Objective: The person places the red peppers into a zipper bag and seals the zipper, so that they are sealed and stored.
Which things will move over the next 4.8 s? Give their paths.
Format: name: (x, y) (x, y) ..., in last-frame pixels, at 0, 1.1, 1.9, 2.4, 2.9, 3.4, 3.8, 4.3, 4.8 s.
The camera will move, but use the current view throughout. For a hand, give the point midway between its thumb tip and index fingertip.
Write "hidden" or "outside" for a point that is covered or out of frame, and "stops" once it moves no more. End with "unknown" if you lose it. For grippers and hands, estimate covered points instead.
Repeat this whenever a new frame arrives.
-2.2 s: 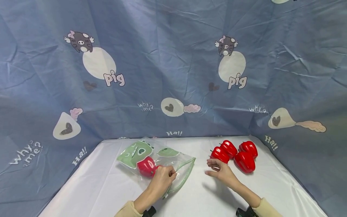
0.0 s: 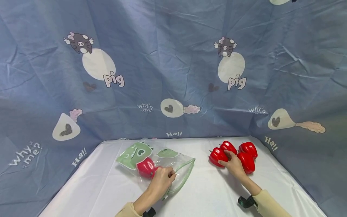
red bell pepper: (219, 157) (212, 158) (204, 165) (200, 172) (193, 175) (186, 175) (185, 173) (183, 172) (181, 172)
right hand: (219, 156) (213, 158) (204, 166) (200, 171) (193, 175) (186, 174) stops

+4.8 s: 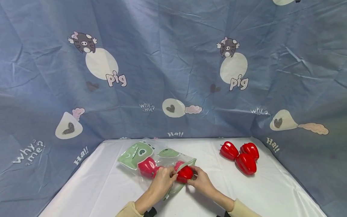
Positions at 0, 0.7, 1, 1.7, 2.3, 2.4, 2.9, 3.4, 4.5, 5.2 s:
red bell pepper: (183, 172) (179, 169) (178, 168) stops
right hand: (185, 174) (181, 173) (180, 172) (178, 173) (187, 171) (189, 171) (196, 170) (208, 168) (231, 159) (241, 157)

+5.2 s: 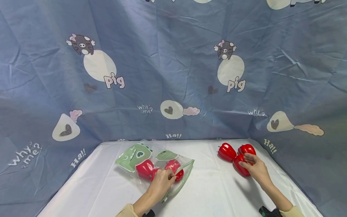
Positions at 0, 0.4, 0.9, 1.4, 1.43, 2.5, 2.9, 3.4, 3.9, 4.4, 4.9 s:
red bell pepper: (242, 166) (242, 166) (243, 165) (243, 165) (243, 166) (241, 162) (229, 164) (212, 169) (199, 176) (192, 180) (188, 179)
right hand: (239, 158) (242, 158) (245, 161) (246, 164) (246, 164) (242, 163) (230, 165) (213, 169) (200, 176) (192, 180) (188, 178)

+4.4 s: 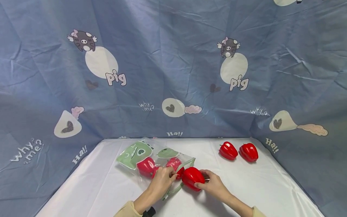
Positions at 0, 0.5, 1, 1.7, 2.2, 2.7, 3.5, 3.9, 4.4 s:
red bell pepper: (193, 179) (189, 178) (183, 176) (177, 172) (175, 170) stops
right hand: (193, 178) (189, 177) (182, 174) (177, 172) (176, 171) (180, 172) (193, 168) (199, 168) (208, 163)

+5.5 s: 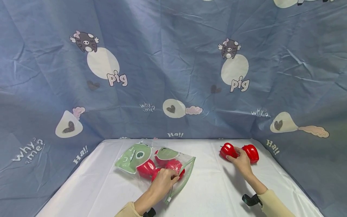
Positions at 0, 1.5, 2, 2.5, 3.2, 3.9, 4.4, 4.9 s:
red bell pepper: (229, 152) (228, 152) (224, 154) (215, 156) (205, 164) (197, 174) (192, 178) (187, 176)
right hand: (228, 152) (229, 154) (225, 155) (216, 158) (205, 165) (198, 175) (193, 178) (187, 176)

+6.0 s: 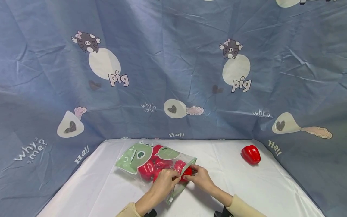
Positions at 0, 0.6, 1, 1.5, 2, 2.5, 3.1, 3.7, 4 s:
right hand: (182, 172) (182, 172) (181, 170) (181, 172) (185, 172) (189, 170) (201, 167) (215, 163) (227, 158)

